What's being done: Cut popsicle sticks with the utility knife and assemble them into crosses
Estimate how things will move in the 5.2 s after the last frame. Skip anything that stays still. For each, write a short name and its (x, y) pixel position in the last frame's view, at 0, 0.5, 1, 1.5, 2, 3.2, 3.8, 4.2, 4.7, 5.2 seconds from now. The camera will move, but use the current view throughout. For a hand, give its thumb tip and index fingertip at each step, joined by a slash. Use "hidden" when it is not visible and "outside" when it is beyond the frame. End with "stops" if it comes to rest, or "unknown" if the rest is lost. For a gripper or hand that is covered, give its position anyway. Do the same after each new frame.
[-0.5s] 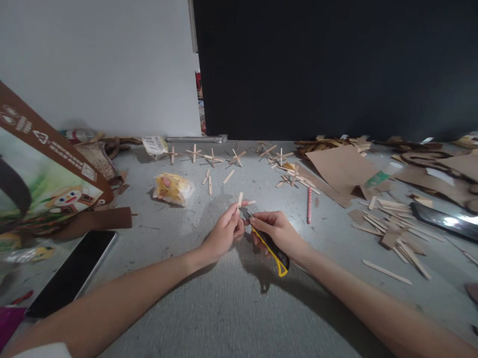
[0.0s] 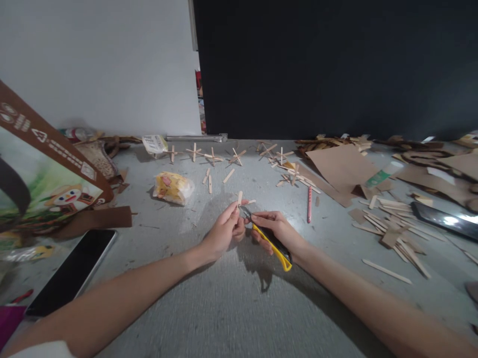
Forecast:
yellow and black utility knife: (267, 239) (266, 241) (265, 245) (266, 247) (268, 248) (253, 249) (256, 245) (256, 247) (266, 228) (265, 214)
left hand: (244, 207)/(249, 203) (241, 206)/(245, 202) (241, 211)/(244, 206) (240, 214)/(244, 206) (241, 217)/(246, 204) (240, 209)/(244, 208) (238, 208)/(243, 207) (240, 210)/(242, 205) (244, 212)/(248, 209) (247, 224)/(249, 211)
right hand: (250, 216)/(245, 225) (247, 219)/(255, 232) (246, 223)/(253, 237) (246, 223)/(254, 237) (248, 226)/(254, 238) (241, 220)/(241, 235) (244, 219)/(244, 231) (243, 220)/(244, 232) (253, 207)/(253, 215) (248, 213)/(251, 215)

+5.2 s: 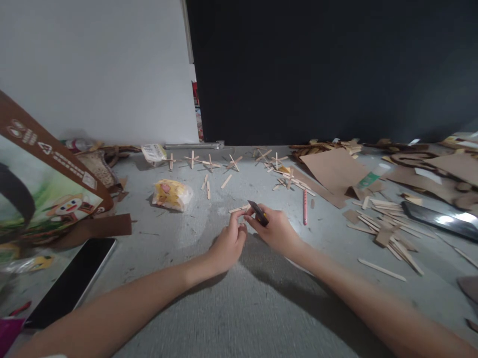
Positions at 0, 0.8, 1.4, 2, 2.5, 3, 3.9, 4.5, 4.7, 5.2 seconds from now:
yellow and black utility knife: (262, 218) (264, 227) (271, 223) (264, 250) (264, 256) (264, 256) (264, 249) (264, 233) (266, 231) (266, 249)
left hand: (245, 228)/(248, 215) (244, 222)/(245, 215) (244, 214)/(242, 218) (244, 216)/(242, 216) (241, 221)/(242, 214) (241, 222)/(243, 214) (240, 214)/(238, 220) (247, 215)/(236, 231) (249, 217)/(241, 234) (244, 218)/(242, 232)
right hand: (246, 217)/(249, 219) (243, 214)/(249, 225) (247, 210)/(254, 213) (244, 222)/(248, 233) (243, 223)/(249, 235) (243, 223)/(249, 234) (244, 219)/(247, 228) (248, 210)/(251, 216) (249, 209)/(252, 216) (248, 216)/(252, 231)

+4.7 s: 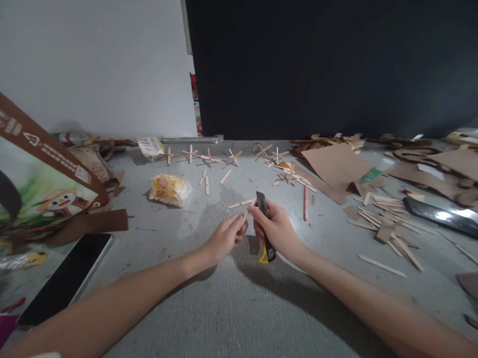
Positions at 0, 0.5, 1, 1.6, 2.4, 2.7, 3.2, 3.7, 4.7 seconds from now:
yellow and black utility knife: (265, 228) (265, 246) (269, 255) (269, 257) (263, 257) (265, 257) (263, 253) stops
wooden popsicle stick: (249, 209) (238, 207) stops
left hand: (248, 213)/(240, 231) (243, 214)/(240, 228) (242, 215)/(241, 228) (242, 217)/(242, 228) (242, 216)/(240, 227) (243, 218)/(242, 227) (242, 213)/(239, 227) (240, 210)/(238, 229) (240, 207)/(237, 226)
right hand: (248, 204)/(251, 212) (247, 212)/(251, 227) (245, 218)/(250, 233) (246, 219)/(250, 234) (242, 220)/(247, 235) (243, 220)/(248, 235) (242, 217)/(248, 233) stops

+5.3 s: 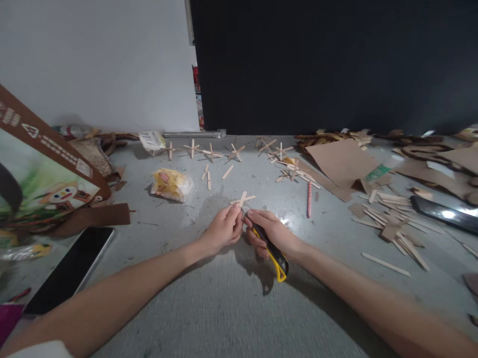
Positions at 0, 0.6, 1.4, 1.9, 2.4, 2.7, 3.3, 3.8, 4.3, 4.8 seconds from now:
yellow and black utility knife: (266, 244) (266, 241) (265, 214) (259, 216) (274, 215) (277, 215) (273, 220) (267, 246) (268, 249) (271, 256)
wooden popsicle stick: (241, 203) (241, 201) (246, 207) (248, 208) (243, 202) (246, 203) (253, 208) (240, 203) (242, 204) (243, 207)
left hand: (242, 202)/(238, 221) (243, 201)/(238, 218) (250, 210)/(246, 224) (252, 222)/(249, 225) (250, 214)/(247, 219) (251, 214)/(247, 221) (256, 219)/(246, 233) (243, 211)/(242, 220) (244, 213)/(245, 219) (241, 223)/(245, 219)
right hand: (245, 210)/(249, 225) (241, 215)/(249, 225) (245, 208)/(257, 214) (251, 213)/(252, 215) (257, 202)/(263, 211) (255, 194)/(257, 200) (251, 203)/(255, 209) (247, 214)/(249, 224) (245, 217)/(246, 226) (244, 220)/(247, 230)

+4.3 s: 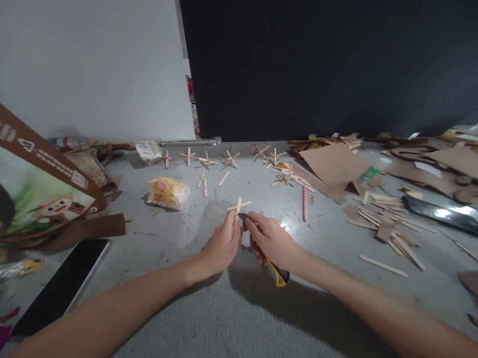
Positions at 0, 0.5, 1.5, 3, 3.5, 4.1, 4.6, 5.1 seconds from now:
yellow and black utility knife: (266, 256) (269, 262) (268, 262) (265, 260) (257, 258) (264, 247) (274, 215) (272, 215)
left hand: (241, 220)/(242, 226) (239, 229)/(242, 225) (240, 225)/(241, 228) (243, 221)/(247, 217) (238, 217)/(243, 215) (239, 218)/(241, 213) (236, 216)/(237, 219) (239, 221)/(240, 225)
right hand: (241, 223)/(243, 233) (241, 227)/(244, 237) (242, 225)/(244, 234) (241, 221)/(242, 232) (238, 223)/(243, 234) (250, 214)/(247, 223) (260, 217)/(246, 212) (257, 222)/(245, 218)

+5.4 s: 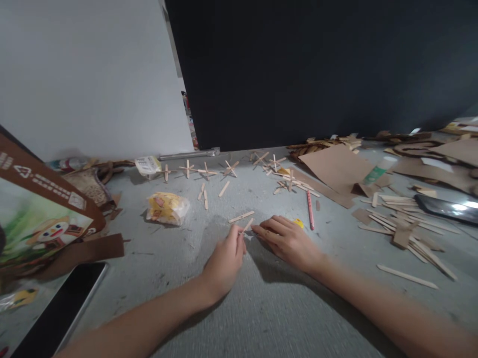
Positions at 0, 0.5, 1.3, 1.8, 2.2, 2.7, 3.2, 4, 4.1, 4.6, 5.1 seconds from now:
yellow and black utility knife: (279, 228) (280, 229) (280, 238) (279, 246) (285, 243) (288, 244) stops
left hand: (242, 235)/(246, 238) (242, 237)/(246, 241) (241, 227)/(241, 236) (239, 225)/(240, 235) (241, 226)/(241, 238) (243, 231)/(242, 241) stops
right hand: (263, 235)/(249, 230) (263, 238)/(247, 231) (255, 242)/(246, 231) (261, 248)/(244, 234) (262, 246)/(250, 238) (262, 244)/(255, 244) (266, 245)/(259, 248) (266, 246)/(259, 248) (266, 246)/(258, 248) (266, 245)/(259, 247) (266, 247)/(256, 245)

